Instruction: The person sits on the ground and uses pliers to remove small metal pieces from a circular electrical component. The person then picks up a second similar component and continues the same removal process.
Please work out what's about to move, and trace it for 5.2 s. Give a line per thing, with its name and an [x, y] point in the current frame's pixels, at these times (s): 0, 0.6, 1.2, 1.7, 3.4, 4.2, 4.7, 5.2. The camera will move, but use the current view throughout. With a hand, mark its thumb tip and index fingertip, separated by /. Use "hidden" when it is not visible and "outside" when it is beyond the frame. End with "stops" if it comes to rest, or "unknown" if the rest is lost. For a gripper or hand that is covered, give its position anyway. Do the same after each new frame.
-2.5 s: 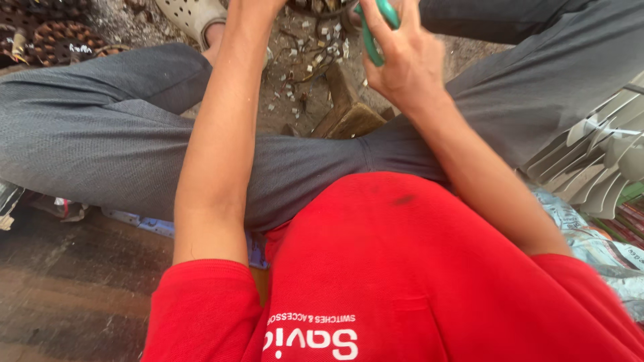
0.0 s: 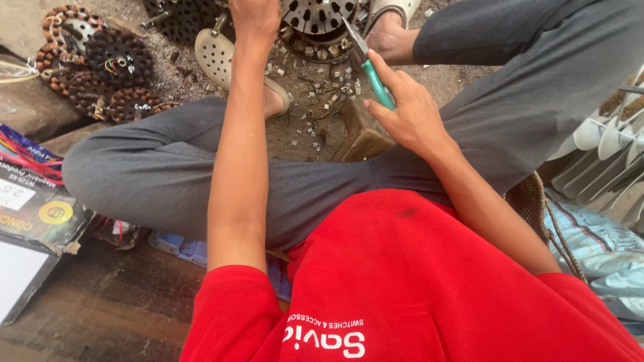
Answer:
green-handled pliers: [370, 70] [436, 62] [345, 80] [340, 77] [342, 84] [336, 64] [384, 69] [400, 75]
bare grey slotted motor stator: [317, 12] [317, 12] [317, 12] outside hidden outside stops
right hand: [367, 104]/[372, 46] [392, 80]/[449, 27] [356, 107]/[355, 85] [349, 103]/[348, 79] [349, 107]/[344, 90] [342, 93]/[343, 76] [376, 85]/[379, 67] [384, 84]/[385, 72]

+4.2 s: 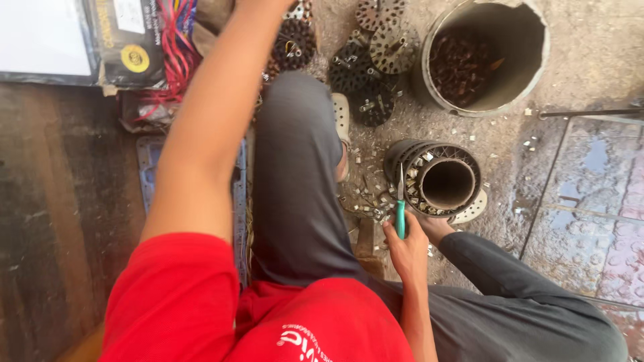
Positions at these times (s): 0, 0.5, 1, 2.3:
green-handled pliers: [401, 204] [416, 235] [420, 249] [391, 214]
dark wound motor stator with wires: [293, 45] [293, 45] [294, 41] [470, 139]
left hand: [326, 0]/[318, 6] [306, 48]/[299, 67] [308, 56]/[312, 65] [455, 114]/[419, 97]
right hand: [386, 222]/[394, 213] [404, 238]/[413, 230] [407, 243]/[412, 235] [386, 229]/[397, 213]

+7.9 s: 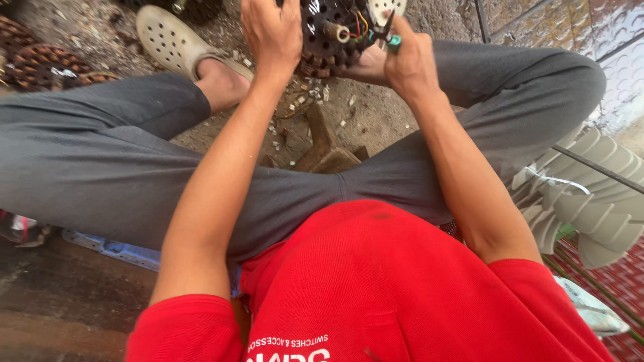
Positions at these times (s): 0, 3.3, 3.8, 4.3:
green-handled pliers: [390, 37] [375, 33] [351, 41] [341, 32]
right hand: [384, 20]/outside [359, 60]/[374, 44] [346, 64]/[380, 49] [354, 40]/[374, 28]

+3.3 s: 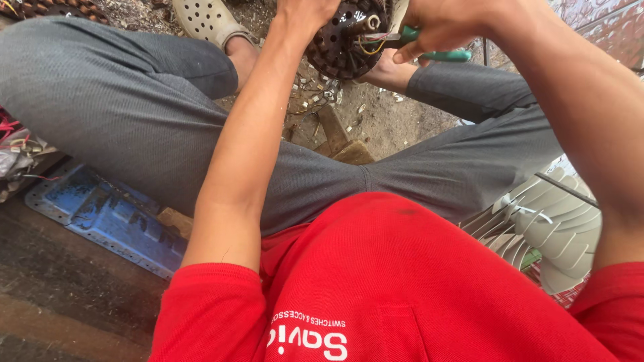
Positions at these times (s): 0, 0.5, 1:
green-handled pliers: [411, 40] [387, 45] [378, 36]
right hand: [394, 61]/[406, 51] [380, 64]/[410, 57] [389, 44]/[407, 38]

